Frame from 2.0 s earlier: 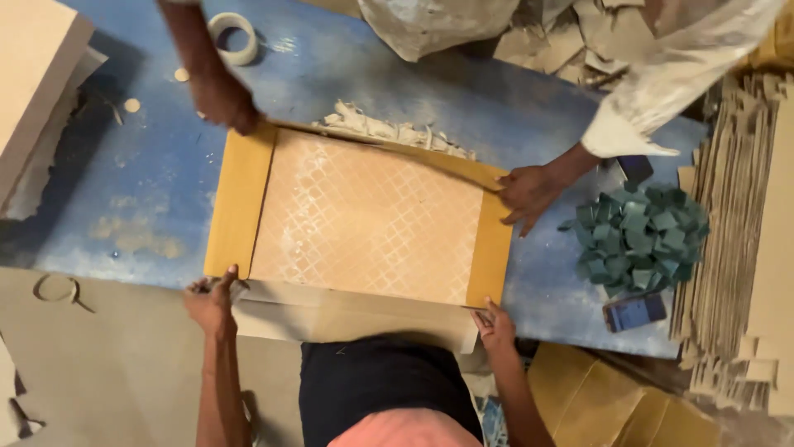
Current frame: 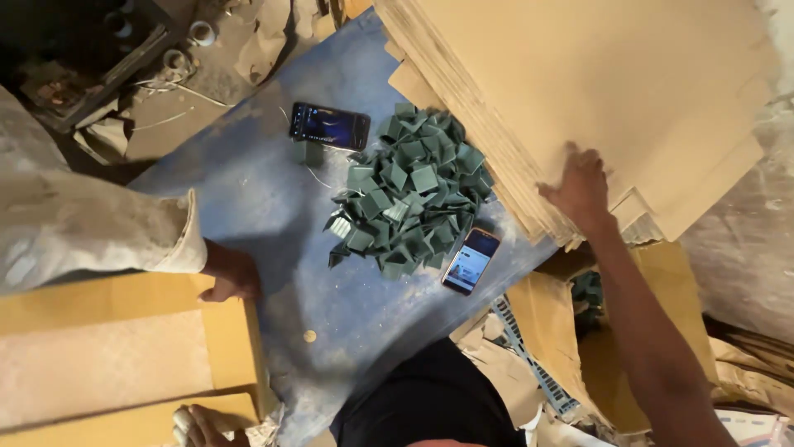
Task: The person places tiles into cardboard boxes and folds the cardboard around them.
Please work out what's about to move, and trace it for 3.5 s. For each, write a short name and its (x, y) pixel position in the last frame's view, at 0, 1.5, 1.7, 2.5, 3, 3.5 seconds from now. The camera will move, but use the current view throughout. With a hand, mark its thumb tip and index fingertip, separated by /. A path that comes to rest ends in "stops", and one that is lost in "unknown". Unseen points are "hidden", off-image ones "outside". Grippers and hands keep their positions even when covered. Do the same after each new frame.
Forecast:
flat brown die-cut cardboard sheet: (595, 87) (149, 388) outside (135, 416) (92, 350) (92, 350)
left hand: (238, 423)/(193, 408) outside outside outside (211, 377)/(208, 394) (262, 270)/(246, 284)
right hand: (539, 189)/(573, 144) outside outside outside/(253, 436) (371, 344)/(370, 324) (382, 238)/(393, 222)

